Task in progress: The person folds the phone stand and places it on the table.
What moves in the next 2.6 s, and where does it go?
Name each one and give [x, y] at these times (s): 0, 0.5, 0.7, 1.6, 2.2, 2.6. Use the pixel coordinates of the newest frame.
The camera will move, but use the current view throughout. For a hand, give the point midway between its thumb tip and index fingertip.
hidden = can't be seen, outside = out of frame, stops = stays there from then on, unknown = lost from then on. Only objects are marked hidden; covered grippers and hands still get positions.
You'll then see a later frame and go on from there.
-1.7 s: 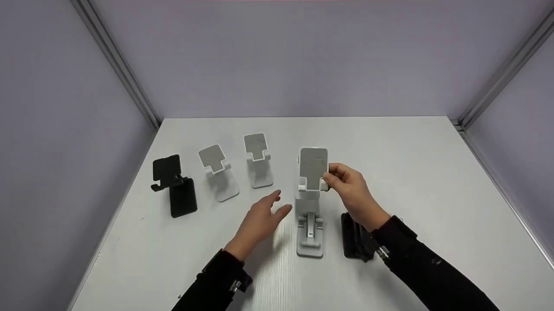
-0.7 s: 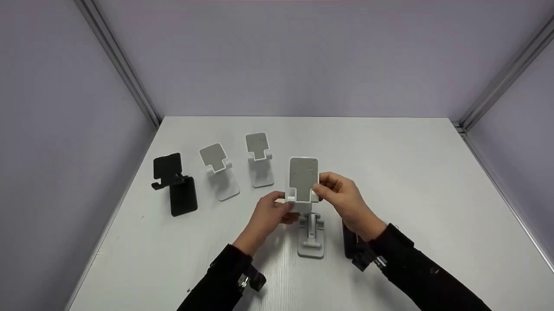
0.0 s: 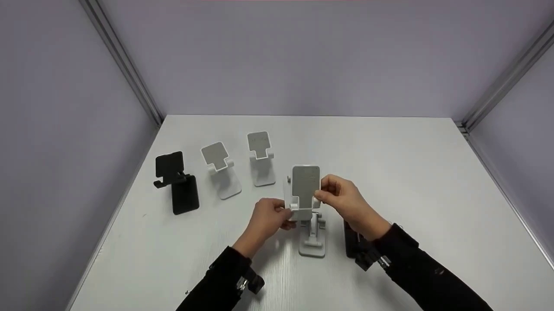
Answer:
left hand: [291, 212] [297, 216] [297, 216] [303, 223] [300, 222] [299, 220]
right hand: [314, 194] [316, 194] [317, 194] [319, 188] [319, 187] [318, 179]

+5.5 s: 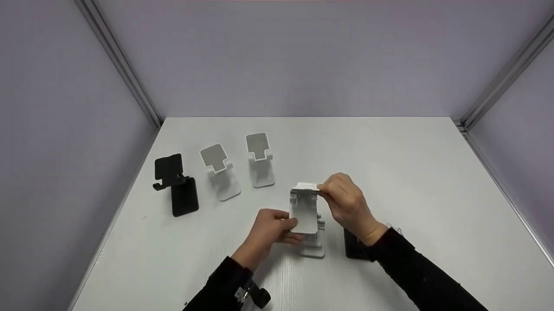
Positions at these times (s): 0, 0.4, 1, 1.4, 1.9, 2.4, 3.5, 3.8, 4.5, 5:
left hand: [289, 224] [288, 222] [294, 216] [294, 215] [293, 215] [294, 214] [294, 210] stops
right hand: [316, 191] [313, 195] [312, 200] [313, 204] [311, 209] [311, 213] [311, 214] [311, 214] [312, 216] [314, 205]

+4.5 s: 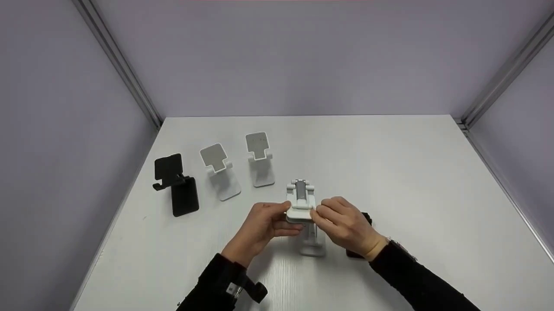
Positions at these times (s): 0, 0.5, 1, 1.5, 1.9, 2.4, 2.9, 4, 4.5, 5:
white folding phone stand: [300, 200] [299, 198] [299, 199] [298, 206] [293, 212] [277, 225] [272, 228] stops
left hand: [294, 208] [293, 207] [293, 209] [291, 216] [284, 217] [268, 230] [262, 233] [232, 206] [184, 186] [166, 179]
right hand: [312, 215] [314, 204] [310, 215] [309, 222] [305, 226] [329, 206] [358, 196] [386, 198] stops

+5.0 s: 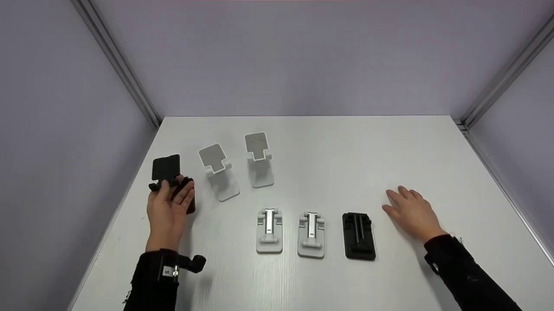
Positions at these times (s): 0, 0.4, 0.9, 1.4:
black folding phone stand: [172, 177] [177, 183] [184, 189] [180, 177]

